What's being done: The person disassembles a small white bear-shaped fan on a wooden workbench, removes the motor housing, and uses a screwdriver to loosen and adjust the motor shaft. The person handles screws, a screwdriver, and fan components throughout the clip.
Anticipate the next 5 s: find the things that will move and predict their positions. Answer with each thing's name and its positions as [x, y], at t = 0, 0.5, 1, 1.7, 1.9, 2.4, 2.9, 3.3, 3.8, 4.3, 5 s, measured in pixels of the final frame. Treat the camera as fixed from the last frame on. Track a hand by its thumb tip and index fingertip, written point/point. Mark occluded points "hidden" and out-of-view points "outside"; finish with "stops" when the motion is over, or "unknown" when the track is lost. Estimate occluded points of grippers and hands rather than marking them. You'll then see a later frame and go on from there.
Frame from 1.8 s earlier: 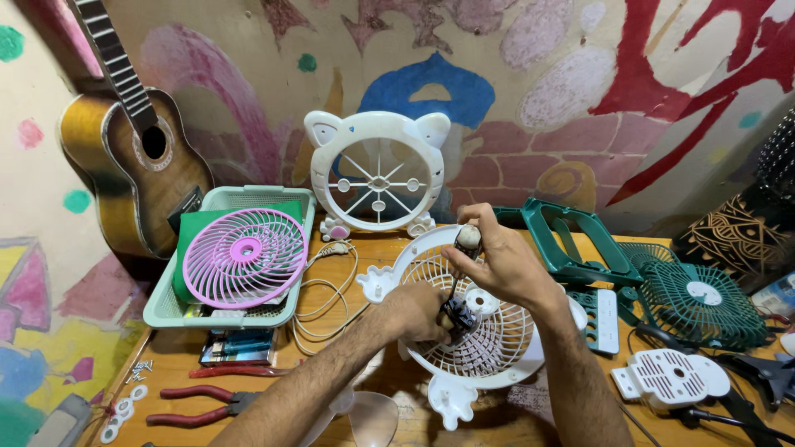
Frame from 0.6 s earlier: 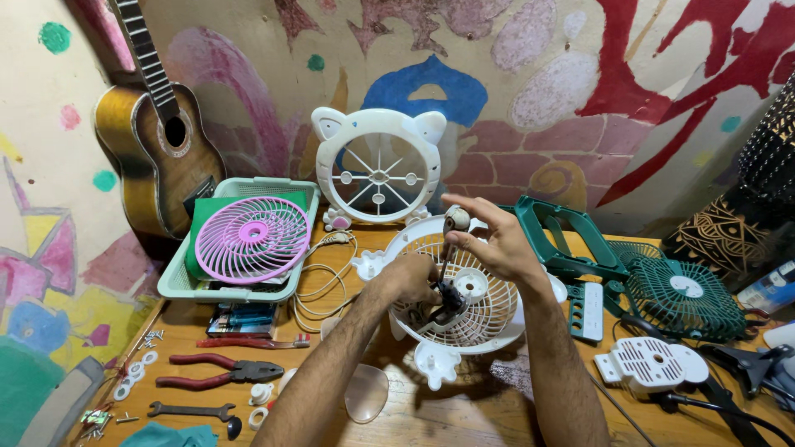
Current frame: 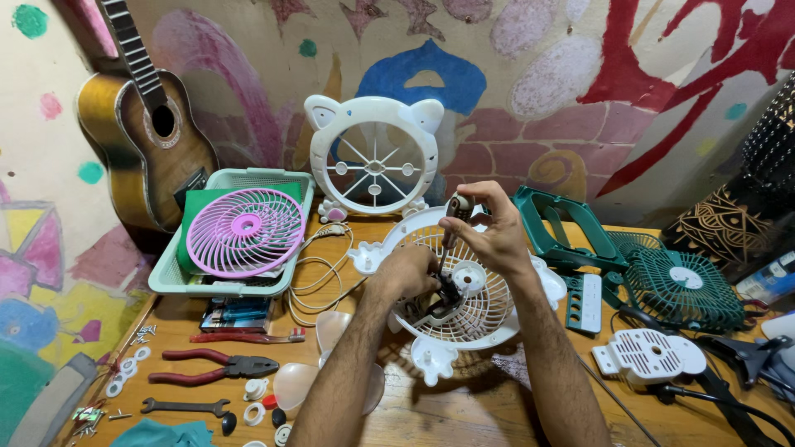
left hand: [438, 288]/[434, 275] [441, 275]/[441, 257] [448, 238]/[456, 229] [454, 244]/[446, 228] [454, 245]/[446, 222] [445, 239]/[450, 226] [456, 251]/[437, 235] [453, 249]/[436, 229] [445, 248]/[450, 241] [445, 253]/[434, 244] [449, 252]/[451, 244]
right hand: [445, 225]/[459, 194] [448, 221]/[445, 186] [445, 221]/[449, 185] [438, 222]/[457, 181] [440, 223]/[450, 189] [449, 219]/[451, 183] [432, 233]/[449, 190] [436, 233]/[444, 191] [448, 223]/[450, 185] [423, 245]/[441, 192] [445, 225]/[447, 185]

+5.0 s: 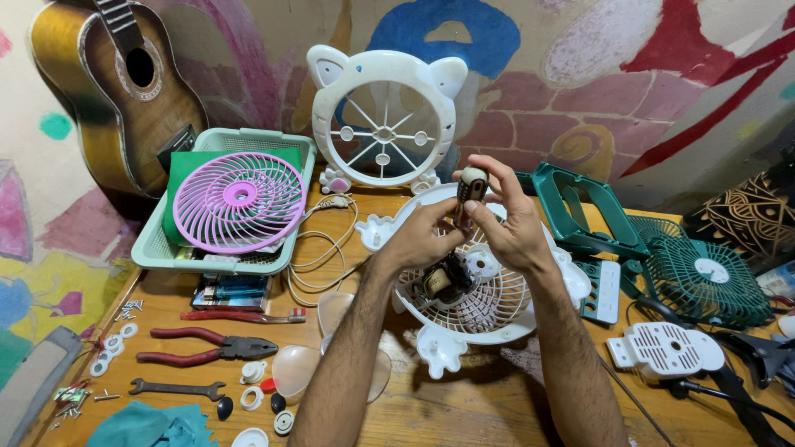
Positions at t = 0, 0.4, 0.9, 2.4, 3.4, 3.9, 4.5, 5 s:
screwdriver with white-capped handle: [467, 202] [473, 204] [458, 203] [466, 190] [473, 184] [475, 195] [466, 200] [466, 197]
left hand: [468, 233]/[470, 224] [465, 230]/[475, 203] [452, 229]/[461, 220] [462, 221]/[470, 204] [473, 224]/[477, 198] [469, 228]/[468, 209] [469, 236]/[464, 209] [465, 222]/[466, 217]
right hand: [468, 204]/[474, 158] [453, 208]/[484, 161] [459, 209]/[468, 153] [471, 198]/[484, 154] [474, 190]/[501, 141] [459, 210]/[486, 161] [461, 201]/[478, 155] [474, 196]/[481, 156]

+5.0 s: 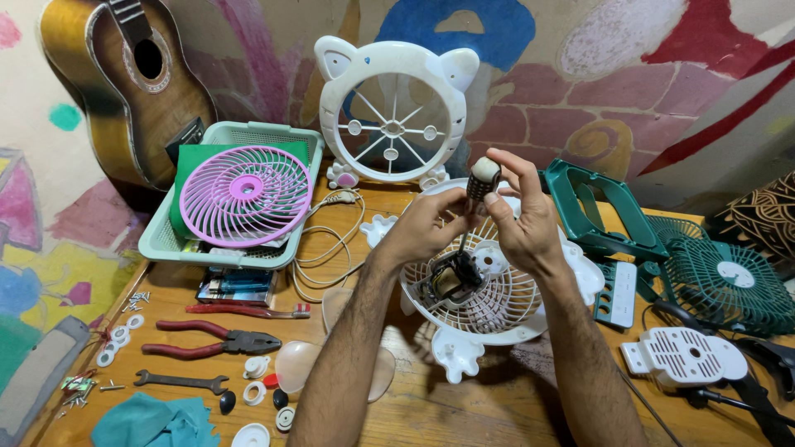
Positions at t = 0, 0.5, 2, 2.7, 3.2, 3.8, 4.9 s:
screwdriver with white-capped handle: [477, 195] [481, 201] [482, 193] [491, 200] [488, 194] [495, 195] [497, 192]
left hand: [476, 220]/[477, 215] [485, 228]/[459, 209] [482, 230]/[485, 211] [497, 236]/[476, 212] [481, 231]/[490, 212] [496, 227]/[473, 205] [493, 224]/[479, 198]
right hand: [485, 194]/[494, 152] [463, 208]/[503, 149] [484, 193]/[502, 149] [476, 198]/[496, 151] [501, 185]/[503, 151] [479, 196]/[496, 157] [479, 195]/[502, 155]

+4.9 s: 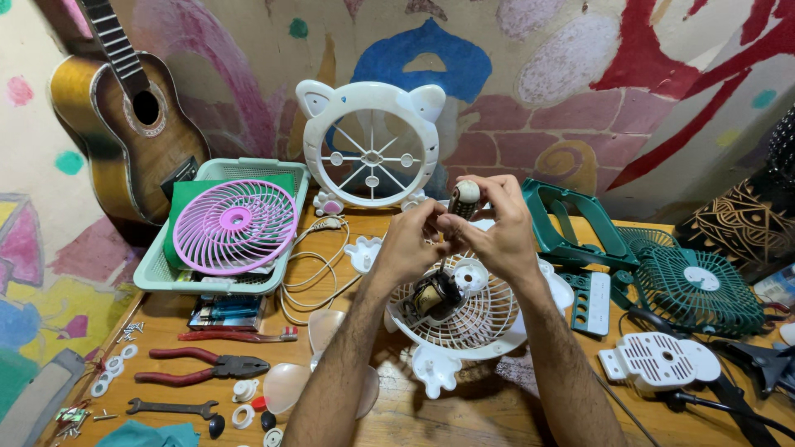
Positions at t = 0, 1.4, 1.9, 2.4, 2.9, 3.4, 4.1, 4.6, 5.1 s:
screwdriver with white-capped handle: [460, 216] [374, 191] [381, 197] [385, 201] [388, 203] [390, 205] [391, 204] stops
left hand: [460, 245]/[445, 222] [398, 202]/[396, 202] [406, 209]/[398, 211] [406, 213]/[397, 210] [407, 214]/[398, 209] [411, 216]/[402, 215] [412, 216]/[401, 213] [415, 220]/[406, 220] [418, 223]/[405, 220]
right hand: [441, 220]/[460, 182] [430, 265]/[448, 262] [431, 277]/[445, 277] [426, 277]/[442, 276] [436, 277]/[436, 276] [428, 275]/[441, 269] [439, 278]/[443, 279] [434, 275]/[456, 279] [436, 276]/[452, 279]

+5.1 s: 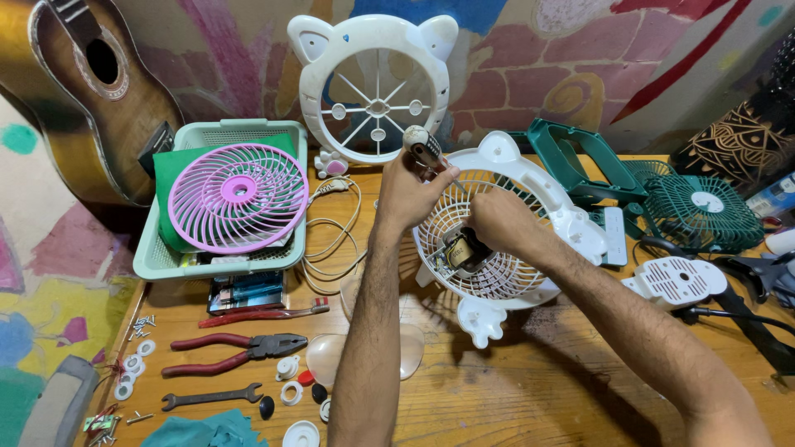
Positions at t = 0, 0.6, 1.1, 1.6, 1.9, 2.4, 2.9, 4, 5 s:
screwdriver with white-capped handle: [430, 154] [427, 158] [429, 158] [432, 161] [432, 161] [432, 160] [433, 161] [481, 152] [433, 219]
black fan motor with copper coil: [463, 251] [462, 249] [463, 251] [464, 251] [464, 251] [462, 250] [463, 251] [478, 253] [485, 254]
left hand: [456, 170]/[439, 167] [456, 170]/[438, 167] [457, 171]/[442, 168] [457, 173]/[441, 168] [457, 173]/[441, 168] [458, 174]/[442, 168] [459, 175]/[442, 167] [495, 162]/[480, 140] [428, 223]/[425, 208]
right hand: [467, 224]/[483, 225] [469, 222]/[480, 223] [465, 226]/[483, 222] [470, 225]/[489, 224] [478, 223]/[472, 223] [481, 220]/[480, 225] [472, 223]/[482, 223] [473, 222]/[484, 219] [492, 223]/[474, 223]

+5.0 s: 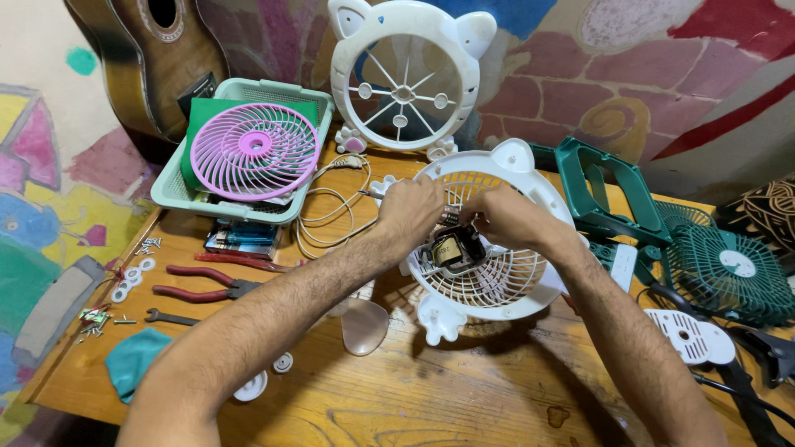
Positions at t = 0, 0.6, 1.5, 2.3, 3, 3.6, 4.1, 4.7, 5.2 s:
screwdriver with white-capped handle: [425, 207] [431, 211] [536, 164] [534, 160] [519, 148] [510, 146] [501, 153] [489, 148] [438, 140]
left hand: [420, 210]/[420, 194] [424, 217]/[421, 200] [520, 197]/[528, 166] [502, 197]/[505, 190] [506, 181]/[518, 161] [510, 196]/[516, 151] [510, 185]/[496, 156] [504, 184]/[497, 154] [474, 139]/[456, 160]
right hand: [479, 223]/[462, 219] [465, 222]/[475, 222] [552, 146]/[577, 126] [539, 144]/[575, 125] [535, 143]/[549, 93] [509, 148]/[537, 94] [486, 157]/[518, 104] [503, 149]/[525, 102] [483, 184]/[483, 178]

